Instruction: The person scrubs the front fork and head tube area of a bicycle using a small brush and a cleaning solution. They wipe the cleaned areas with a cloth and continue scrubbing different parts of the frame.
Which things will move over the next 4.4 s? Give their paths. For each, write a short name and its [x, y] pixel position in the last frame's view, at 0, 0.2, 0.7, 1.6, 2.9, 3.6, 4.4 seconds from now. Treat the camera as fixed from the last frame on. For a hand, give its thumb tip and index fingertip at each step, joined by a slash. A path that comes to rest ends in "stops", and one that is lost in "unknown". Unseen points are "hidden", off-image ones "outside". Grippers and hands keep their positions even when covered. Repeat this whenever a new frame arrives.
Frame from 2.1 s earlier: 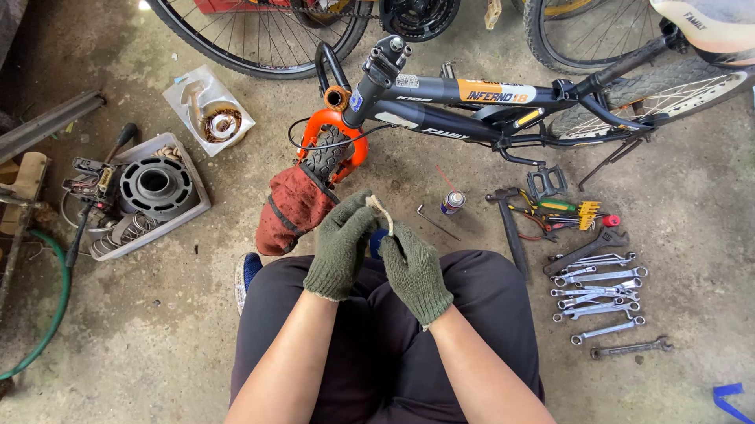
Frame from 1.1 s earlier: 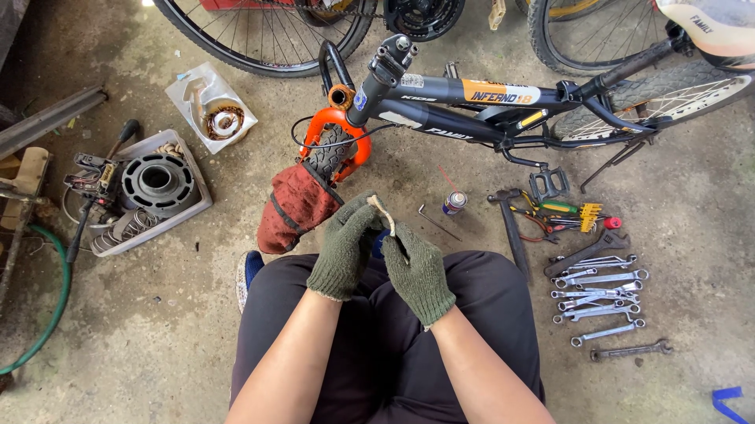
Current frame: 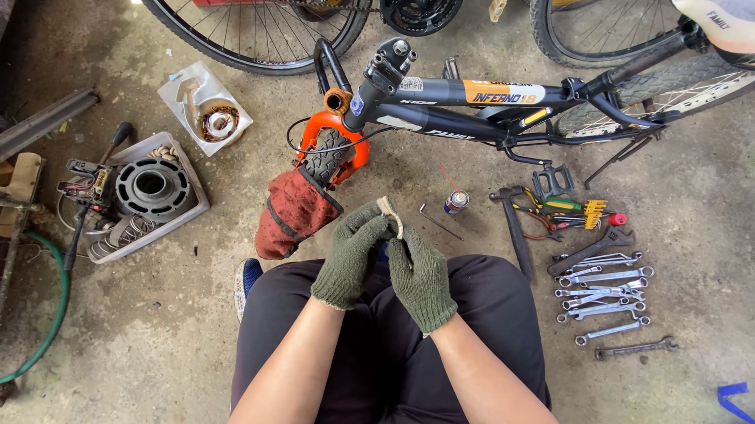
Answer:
cream-colored toothbrush: [399, 225] [393, 224] [400, 223] [413, 227] [390, 189] [407, 213] [435, 206]
left hand: [388, 219]/[397, 218] [373, 214]/[388, 210] [379, 221]/[393, 202] [403, 216]/[403, 214] [384, 196]/[389, 192] [398, 195]/[398, 192] [387, 193]/[399, 180]
right hand: [395, 248]/[394, 223] [390, 246]/[388, 225] [395, 247]/[391, 226] [404, 244]/[409, 231] [394, 205]/[388, 187] [401, 238]/[402, 205] [429, 210]/[434, 202]

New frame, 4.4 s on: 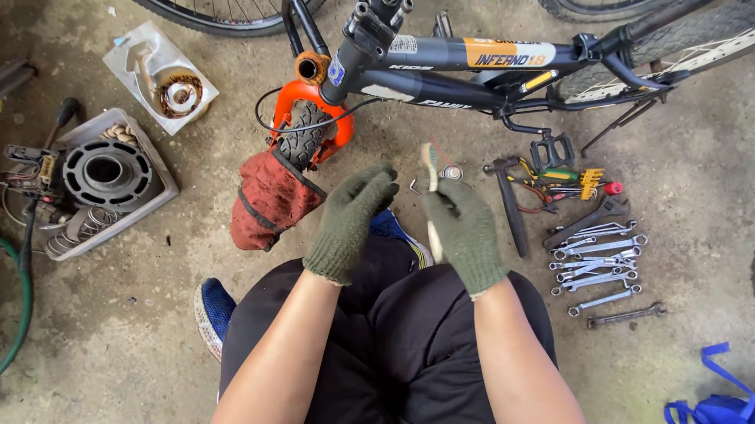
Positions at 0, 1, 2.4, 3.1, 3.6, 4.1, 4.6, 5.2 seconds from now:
cream-colored toothbrush: [433, 194] [345, 172] [368, 184] [364, 191] [358, 193] [396, 254] [394, 251] [398, 241]
small dark metal bicycle part: hidden hidden hidden hidden [394, 205] [402, 251] [399, 259] hidden
left hand: [380, 186]/[392, 168] [356, 171]/[364, 170] [368, 186]/[378, 175] [369, 209]/[373, 182] [359, 202]/[366, 181] [401, 277]/[391, 238] [417, 265]/[399, 253] [415, 257]/[401, 233]
right hand: [427, 199]/[432, 189] [401, 229]/[405, 224] [386, 251]/[399, 244] [377, 234]/[390, 221] [384, 189]/[391, 188] [408, 265]/[407, 244] [401, 265]/[402, 251] [396, 251]/[411, 243]

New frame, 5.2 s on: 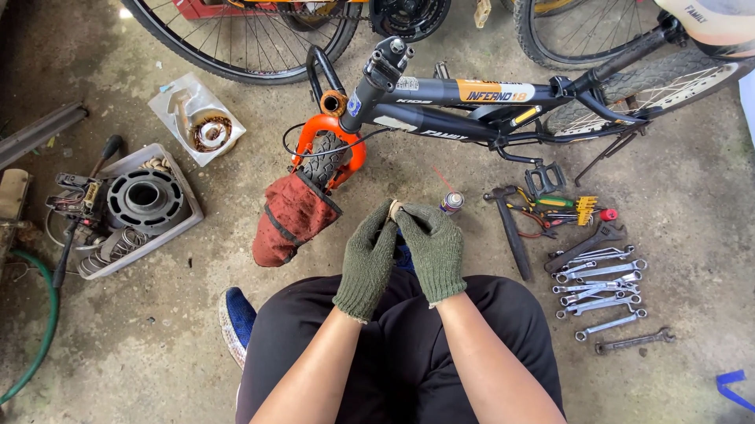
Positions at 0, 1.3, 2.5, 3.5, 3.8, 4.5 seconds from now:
left hand: [408, 223]/[397, 208] [398, 225]/[398, 205] [390, 212]/[380, 193] [396, 220]/[388, 199] [391, 212]/[386, 202] [395, 223]/[389, 193]
right hand: [392, 221]/[405, 216] [402, 224]/[414, 196] [403, 215]/[397, 204] [385, 217]/[393, 197] [390, 247]/[393, 192] [390, 237]/[398, 190]

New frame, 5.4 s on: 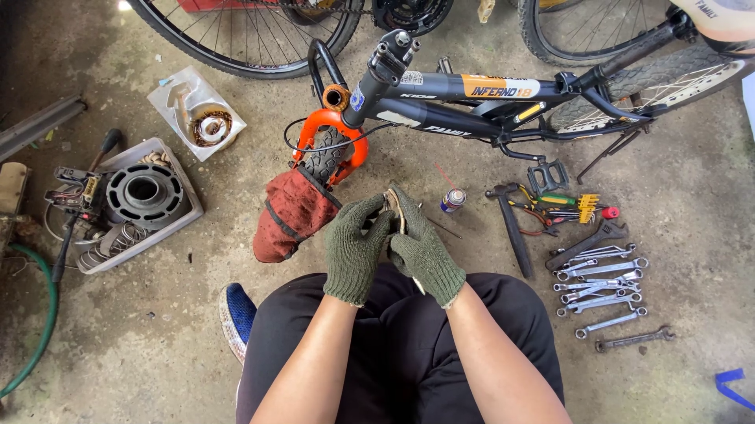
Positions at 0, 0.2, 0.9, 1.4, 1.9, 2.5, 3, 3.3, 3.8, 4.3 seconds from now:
cream-colored toothbrush: [402, 225] [403, 225] [396, 222] [392, 208] [387, 208] [388, 207] [386, 208] [386, 208] [389, 207] [392, 216]
small dark metal bicycle part: [386, 203] [385, 202] hidden hidden hidden hidden hidden hidden hidden [370, 198]
left hand: [394, 214]/[381, 197] [393, 216]/[380, 200] [385, 208]/[380, 191] [380, 206]/[384, 187] [383, 208]/[376, 189] [389, 214]/[373, 186] [385, 211]/[370, 185] [382, 209]/[369, 185] [384, 214]/[371, 189] [377, 209]/[360, 183]
right hand: [398, 247]/[389, 192] [381, 237]/[376, 209] [399, 228]/[388, 193] [396, 227]/[393, 192] [388, 230]/[389, 194] [392, 229]/[392, 196] [380, 242]/[386, 206] [385, 238]/[387, 204] [398, 230]/[391, 197] [389, 238]/[387, 203]

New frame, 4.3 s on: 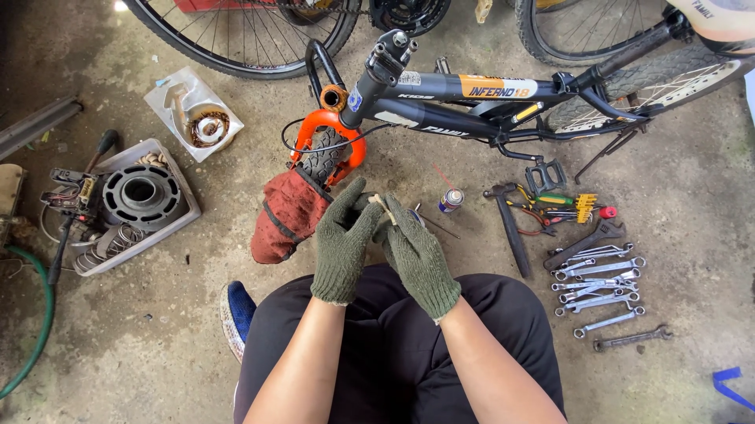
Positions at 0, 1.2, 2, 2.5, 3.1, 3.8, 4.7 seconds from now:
left hand: [375, 209]/[358, 184] [356, 197]/[347, 183] [378, 202]/[362, 183] [384, 210]/[370, 189] [392, 212]/[375, 189] [392, 218]/[371, 192] [384, 209]/[378, 193]
right hand: [387, 238]/[385, 203] [371, 230]/[371, 197] [385, 228]/[396, 194] [391, 228]/[387, 198] [397, 226]/[394, 195] stops

